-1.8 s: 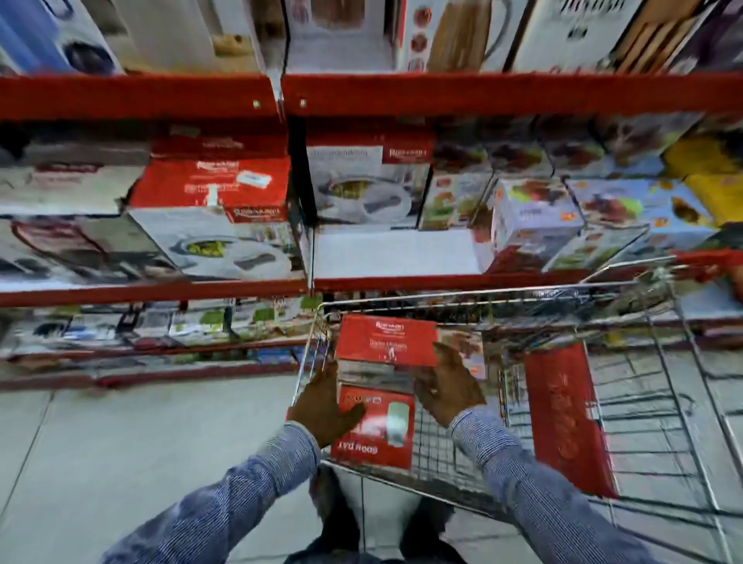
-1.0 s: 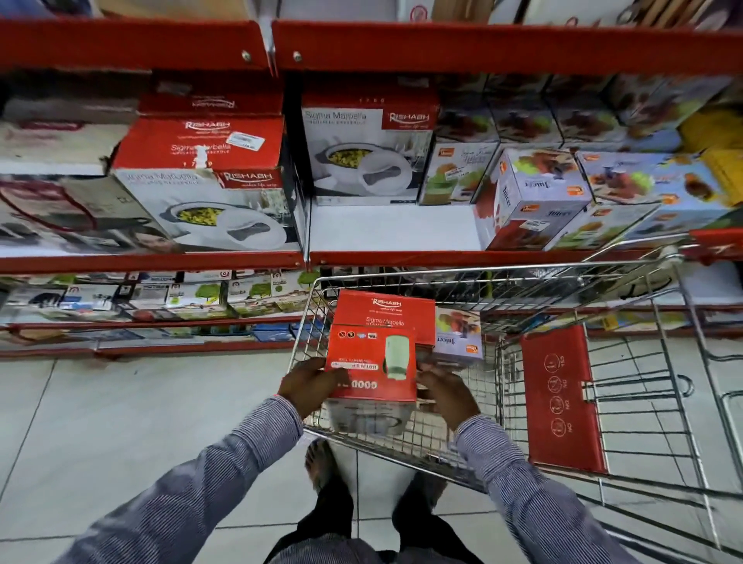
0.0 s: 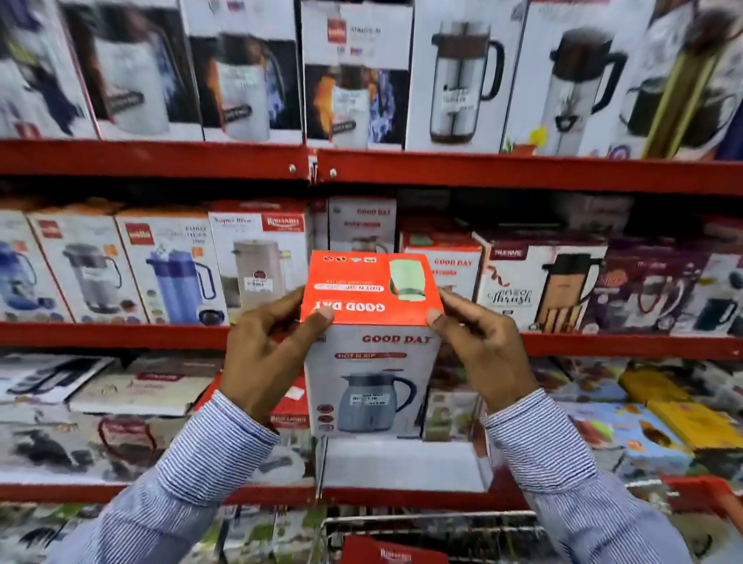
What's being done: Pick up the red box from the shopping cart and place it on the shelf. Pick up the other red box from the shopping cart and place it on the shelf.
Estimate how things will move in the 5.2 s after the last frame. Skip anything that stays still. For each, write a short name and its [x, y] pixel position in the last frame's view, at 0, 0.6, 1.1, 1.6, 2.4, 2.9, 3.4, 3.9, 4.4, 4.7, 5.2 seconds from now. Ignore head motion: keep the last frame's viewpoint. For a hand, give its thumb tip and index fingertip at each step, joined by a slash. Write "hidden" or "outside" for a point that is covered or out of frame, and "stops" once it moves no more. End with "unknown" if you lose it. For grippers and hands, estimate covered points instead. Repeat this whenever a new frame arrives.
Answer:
red and white Good Day flask box: [369, 343] [351, 248] [354, 254] [357, 269] stops
red and white Rishabh casserole box: [392, 551] [392, 551] [392, 551] [392, 551] [392, 551] [392, 551] outside [395, 527] [389, 426] [378, 418] [374, 424]
left hand: [329, 313]/[329, 289] [306, 246]/[300, 215] [319, 244]/[313, 225] [335, 232]/[318, 215] [367, 413]/[360, 355] outside/[359, 551] outside [342, 488]/[332, 508] [331, 404]/[324, 410] [323, 404]/[317, 401] [323, 417]/[316, 407]
right hand: [429, 320]/[432, 291] [404, 253]/[411, 214] [396, 244]/[402, 217] [392, 220]/[397, 219] [413, 400]/[425, 344] outside/[458, 553] outside [461, 498]/[465, 527] [457, 413]/[457, 425] [438, 413]/[435, 421] [430, 415]/[428, 430]

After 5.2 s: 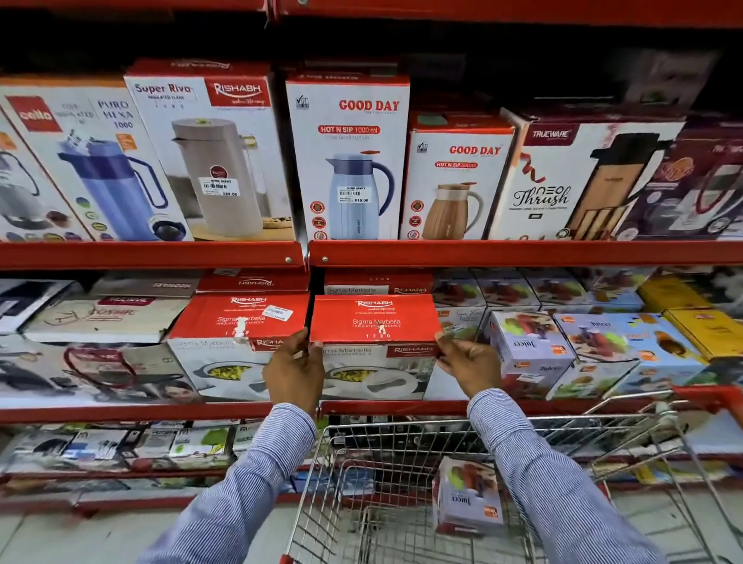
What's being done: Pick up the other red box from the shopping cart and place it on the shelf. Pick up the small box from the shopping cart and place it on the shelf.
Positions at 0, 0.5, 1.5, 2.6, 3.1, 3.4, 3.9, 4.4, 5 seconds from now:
small pale blue juicer box: [468, 497] [468, 497] [488, 491] [492, 350] [485, 352] [487, 344] [480, 344] stops
left hand: [316, 342]/[307, 331] [419, 466]/[399, 397] [480, 492]/[485, 490] [463, 376]/[452, 351] [455, 372]/[444, 354] [457, 358]/[447, 353] [452, 351]/[440, 348] [453, 354]/[441, 348] [366, 375]/[355, 366]
right hand: [436, 336]/[433, 350] [465, 416]/[480, 390] [508, 497]/[498, 501] [525, 363]/[519, 341] [516, 378]/[509, 350] [515, 369]/[505, 346] [496, 369]/[485, 306] [496, 371]/[482, 310] [455, 368]/[465, 319]

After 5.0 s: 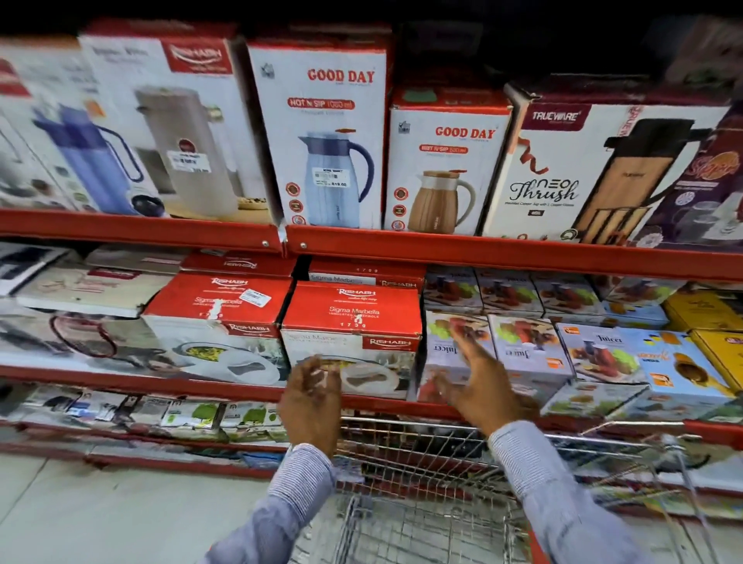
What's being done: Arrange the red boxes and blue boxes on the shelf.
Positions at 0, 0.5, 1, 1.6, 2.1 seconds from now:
left hand: [334, 371]/[325, 361] [318, 371]/[287, 350] [308, 365]/[285, 341] [309, 222]/[283, 199] [309, 224]/[288, 199]
right hand: [429, 374]/[447, 322] [403, 379]/[421, 341] [407, 372]/[427, 337] [361, 243]/[387, 209] [362, 238]/[379, 201]

